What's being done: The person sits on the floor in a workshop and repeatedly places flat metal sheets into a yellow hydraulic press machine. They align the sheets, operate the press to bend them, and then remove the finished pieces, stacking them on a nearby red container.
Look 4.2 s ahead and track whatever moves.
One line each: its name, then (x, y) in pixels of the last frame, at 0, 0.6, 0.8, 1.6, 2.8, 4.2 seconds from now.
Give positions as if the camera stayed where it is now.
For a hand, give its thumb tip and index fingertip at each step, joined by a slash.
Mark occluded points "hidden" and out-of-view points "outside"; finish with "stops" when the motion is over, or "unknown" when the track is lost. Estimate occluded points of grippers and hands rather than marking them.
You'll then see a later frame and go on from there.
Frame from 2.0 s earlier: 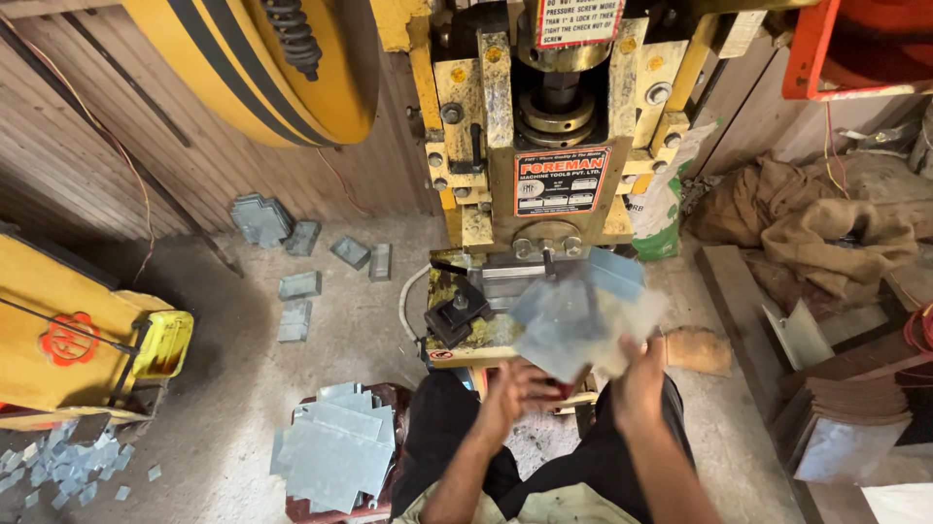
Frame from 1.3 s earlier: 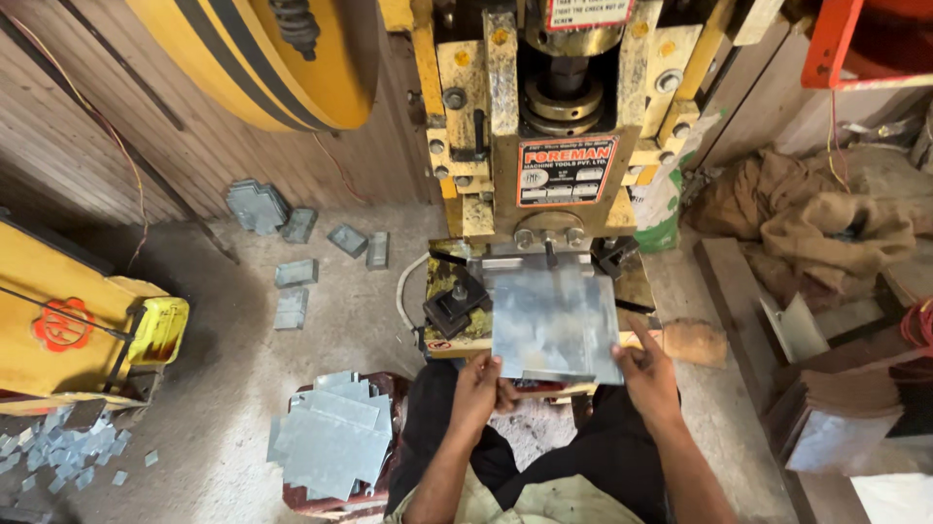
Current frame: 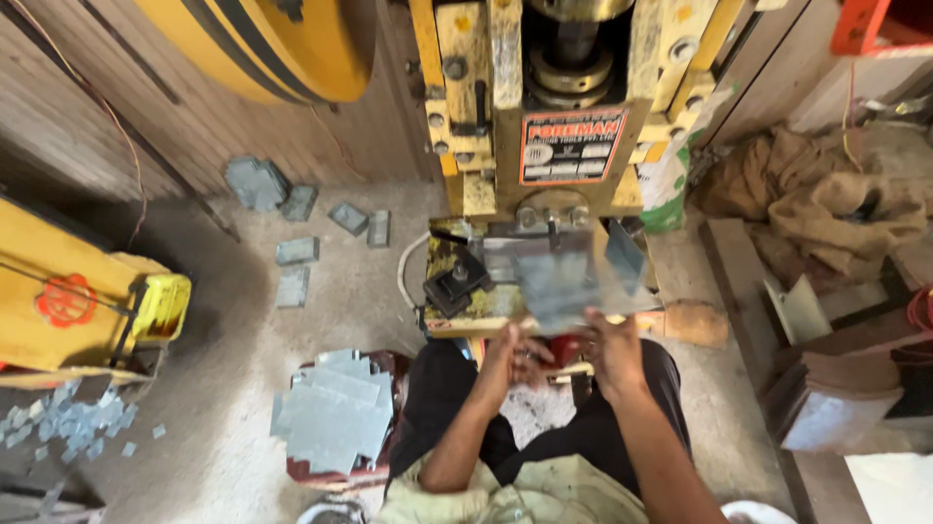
notched galvanized metal sheet: (571, 277) (549, 283) (546, 279) (558, 300) (548, 267) outside
left hand: (509, 325)/(533, 319) (497, 323)/(503, 313) (520, 358)/(538, 363) (538, 317)/(550, 345) (509, 301)/(485, 286) outside
right hand: (597, 313)/(606, 304) (568, 324)/(564, 328) (566, 325)/(565, 329) (666, 304)/(608, 302) (578, 298)/(607, 270) (419, 463)/(412, 457)

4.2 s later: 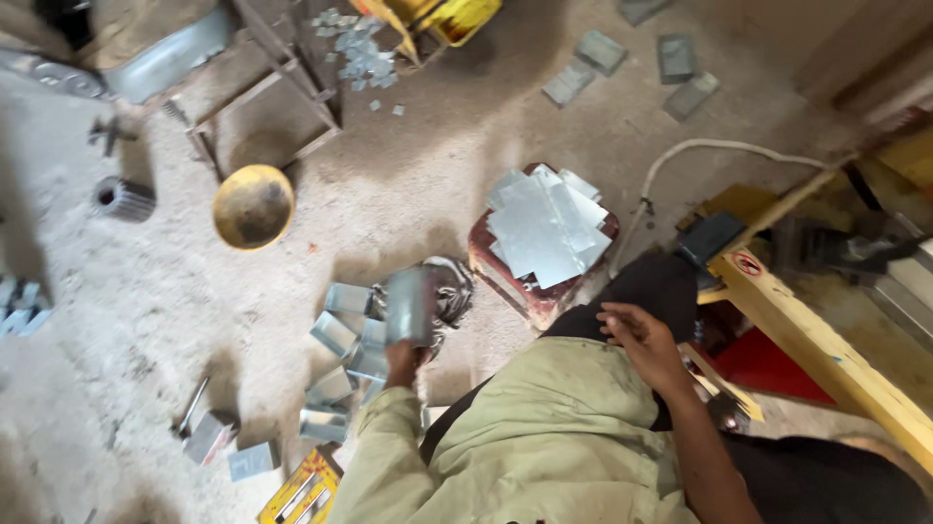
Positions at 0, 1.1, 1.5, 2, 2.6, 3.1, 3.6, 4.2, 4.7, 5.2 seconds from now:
notched galvanized metal sheet: (541, 227) (637, 191) (877, 346) (928, 339) outside outside outside outside outside outside
left hand: (414, 323)/(420, 323) (598, 210)/(593, 216) (828, 306)/(820, 307) (854, 315)/(863, 291) (841, 266)/(857, 282) (848, 370)/(875, 358) (862, 312)/(857, 319) (856, 290)/(859, 303) (912, 296)/(903, 331) (860, 306)/(863, 281)
right hand: (613, 321)/(605, 307) (744, 367)/(733, 342) (890, 436)/(914, 406) outside outside (919, 448)/(868, 407) outside outside outside (904, 366)/(875, 355)

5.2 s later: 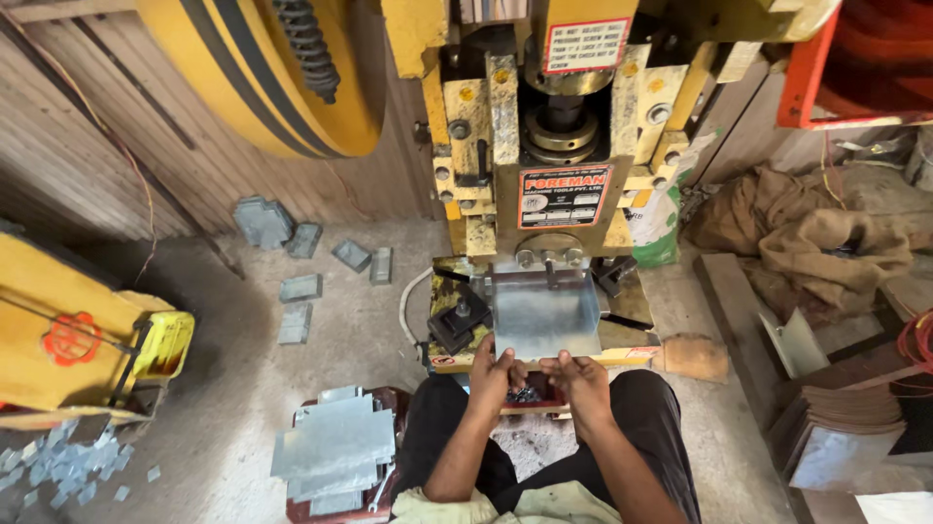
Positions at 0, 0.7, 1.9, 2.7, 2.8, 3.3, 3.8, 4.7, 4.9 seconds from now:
notched galvanized metal sheet: (545, 316) (551, 295) (552, 300) (551, 300) (547, 297) (552, 299) (549, 355) outside outside
left hand: (510, 348)/(503, 332) (548, 352)/(550, 360) (513, 336)/(499, 312) (507, 338)/(498, 315) (507, 336)/(496, 312) (515, 331)/(489, 320) (499, 388)/(497, 373) outside outside
right hand: (561, 352)/(552, 358) (586, 357)/(575, 353) (576, 330)/(601, 287) (577, 333)/(600, 296) (577, 333)/(600, 298) (579, 334)/(612, 299) (602, 362)/(603, 352) (434, 485)/(426, 481) (439, 483)/(431, 480)

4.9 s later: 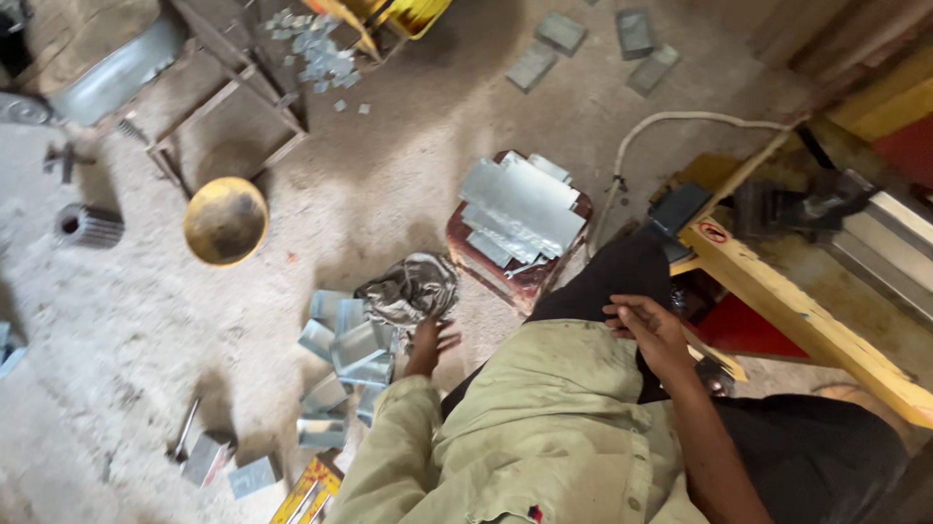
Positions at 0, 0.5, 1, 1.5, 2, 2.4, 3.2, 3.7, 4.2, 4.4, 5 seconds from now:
notched galvanized metal sheet: (522, 207) (522, 207) (531, 194) (706, 292) (884, 320) (906, 309) outside (929, 317) (906, 303) (907, 297) outside
left hand: (437, 307)/(442, 305) (588, 248)/(593, 212) (575, 202)/(575, 184) (683, 179)/(690, 154) (795, 310)/(797, 299) (798, 284)/(806, 273) (803, 254)/(818, 290) (832, 299)/(836, 290) (805, 284)/(800, 289) (806, 276)/(812, 276) (817, 224)/(821, 261)
right hand: (626, 311)/(616, 300) (727, 364)/(715, 353) (725, 366)/(715, 354) (821, 381)/(804, 340) (888, 407)/(893, 394) outside outside (817, 435)/(782, 406) (920, 387)/outside outside outside

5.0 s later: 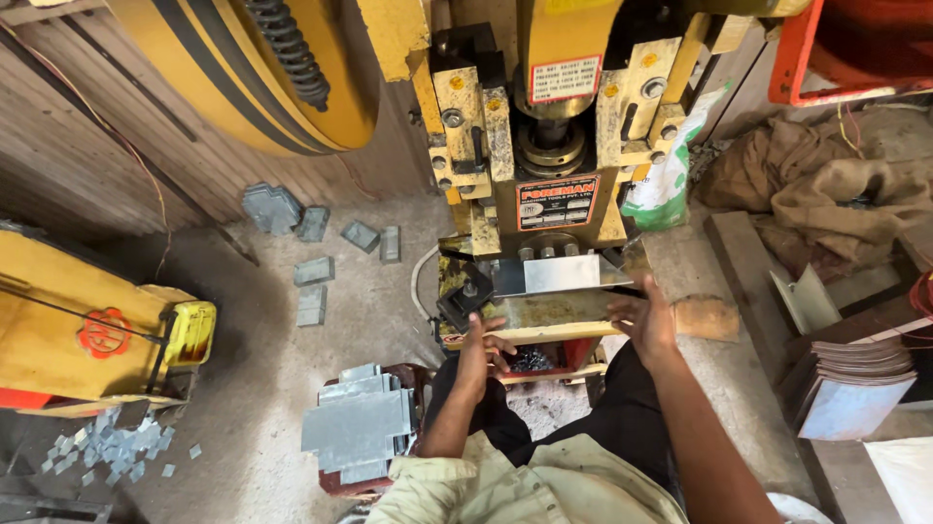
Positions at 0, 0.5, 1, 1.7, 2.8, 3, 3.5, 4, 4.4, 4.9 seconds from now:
notched galvanized metal sheet: (561, 274) (576, 299) (551, 300) (549, 286) (549, 293) (547, 285) (547, 283) (550, 277) (567, 313) (456, 450)
left hand: (472, 314)/(507, 321) (509, 340)/(526, 343) (506, 333)/(514, 332) (556, 337)/(559, 338) (516, 333)/(498, 308) (506, 322)/(496, 296) (508, 323)/(492, 300) (510, 318)/(485, 306) (525, 354)/(509, 331) (428, 469)/(418, 477)
right hand: (645, 277)/(620, 285) (595, 337)/(604, 320) (569, 340)/(562, 346) (592, 339)/(578, 337) (577, 333)/(607, 310) (586, 313)/(604, 289) (588, 314)/(604, 288) (578, 315)/(610, 279) (630, 317)/(609, 312) (482, 452)/(475, 417)

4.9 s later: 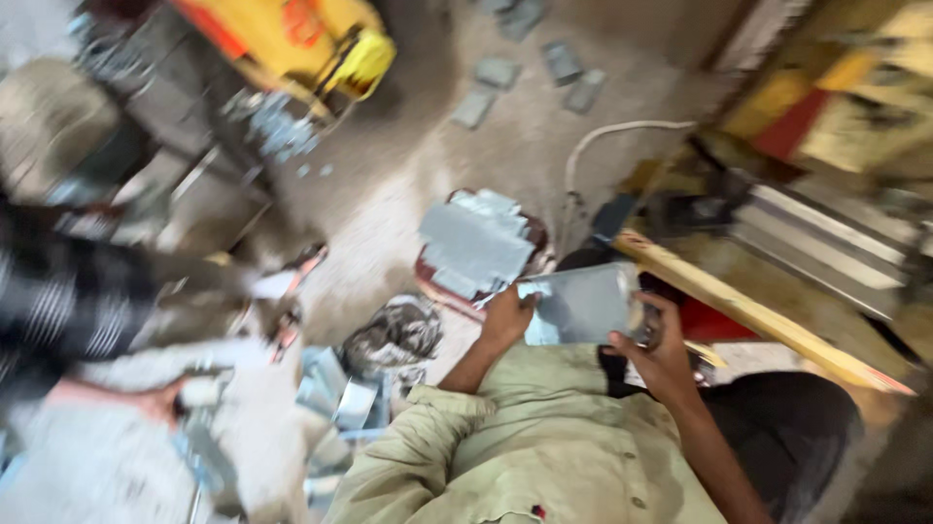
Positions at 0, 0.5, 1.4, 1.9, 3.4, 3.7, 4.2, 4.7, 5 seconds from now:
notched galvanized metal sheet: (580, 306) (372, 363) hidden hidden hidden hidden hidden hidden hidden
notched galvanized metal sheet: (475, 245) (475, 245) (475, 245) (475, 245) (458, 231) (477, 217) (484, 203) (484, 212) (471, 205)
left hand: (537, 295)/(521, 293) (378, 374)/(394, 371) (442, 124)/(451, 123) (463, 209)/(438, 203) (459, 254)/(410, 243) (501, 266)/(470, 233) (516, 275)/(525, 223) (511, 284)/(511, 245) (435, 241)/(431, 251)
right hand: (620, 334)/(636, 301) (563, 321)/(555, 310) (485, 399)/(484, 376) (495, 471)/(490, 462) (637, 321)/(610, 363) (651, 378)/(634, 390) (636, 362)/(619, 371) (639, 366)/(622, 372) (601, 352)/(586, 355)

